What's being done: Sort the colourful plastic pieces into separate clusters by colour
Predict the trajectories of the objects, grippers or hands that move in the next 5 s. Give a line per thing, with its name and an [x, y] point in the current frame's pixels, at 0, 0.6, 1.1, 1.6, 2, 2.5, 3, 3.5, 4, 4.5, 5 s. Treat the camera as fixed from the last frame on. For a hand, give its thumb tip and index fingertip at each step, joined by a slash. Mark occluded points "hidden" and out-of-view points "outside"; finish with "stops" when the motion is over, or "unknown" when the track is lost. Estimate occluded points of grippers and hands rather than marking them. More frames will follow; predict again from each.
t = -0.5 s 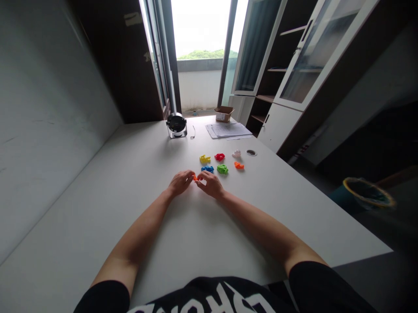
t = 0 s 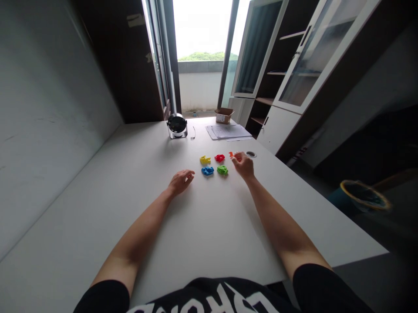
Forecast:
small orange plastic piece: [231, 155] [242, 165] [242, 165] [240, 165] [240, 165] [241, 165] [240, 164] hidden hidden hidden hidden
small orange plastic piece: hidden hidden hidden hidden hidden hidden hidden hidden [186, 177] [194, 177] [197, 178]
left hand: [193, 177]/[195, 175] [192, 178]/[195, 177] [192, 178]/[195, 178] [191, 178]/[195, 178] [191, 178]/[195, 178] [191, 178]/[195, 178] [190, 178]/[194, 177] [184, 182]/[194, 177] [188, 177]/[189, 172] [193, 178]/[194, 172] [196, 178]/[196, 173]
right hand: [232, 158]/[234, 159] [244, 164]/[246, 166] [237, 166]/[242, 162] [237, 167]/[241, 162] [237, 166]/[240, 163] [237, 165]/[240, 165] [237, 165]/[240, 163] [238, 162]/[237, 160] [197, 179]/[196, 181] [198, 182]/[195, 178] [199, 181]/[194, 177]

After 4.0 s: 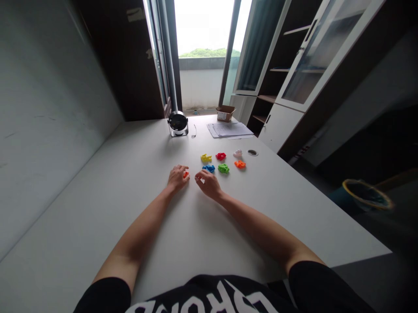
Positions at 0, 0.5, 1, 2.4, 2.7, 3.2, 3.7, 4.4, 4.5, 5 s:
small orange plastic piece: [186, 175] [194, 175] stops
left hand: [188, 175]/[189, 170] [194, 176]/[195, 170] [196, 176]/[197, 171] stops
right hand: [197, 177]/[196, 179] [199, 179]/[196, 175] [199, 179]/[195, 174] [202, 172]/[201, 179] [204, 172]/[201, 172] [200, 176]/[198, 174] [201, 174]/[200, 175] [200, 176]/[199, 171] [199, 176]/[199, 171] [200, 175]/[198, 174]

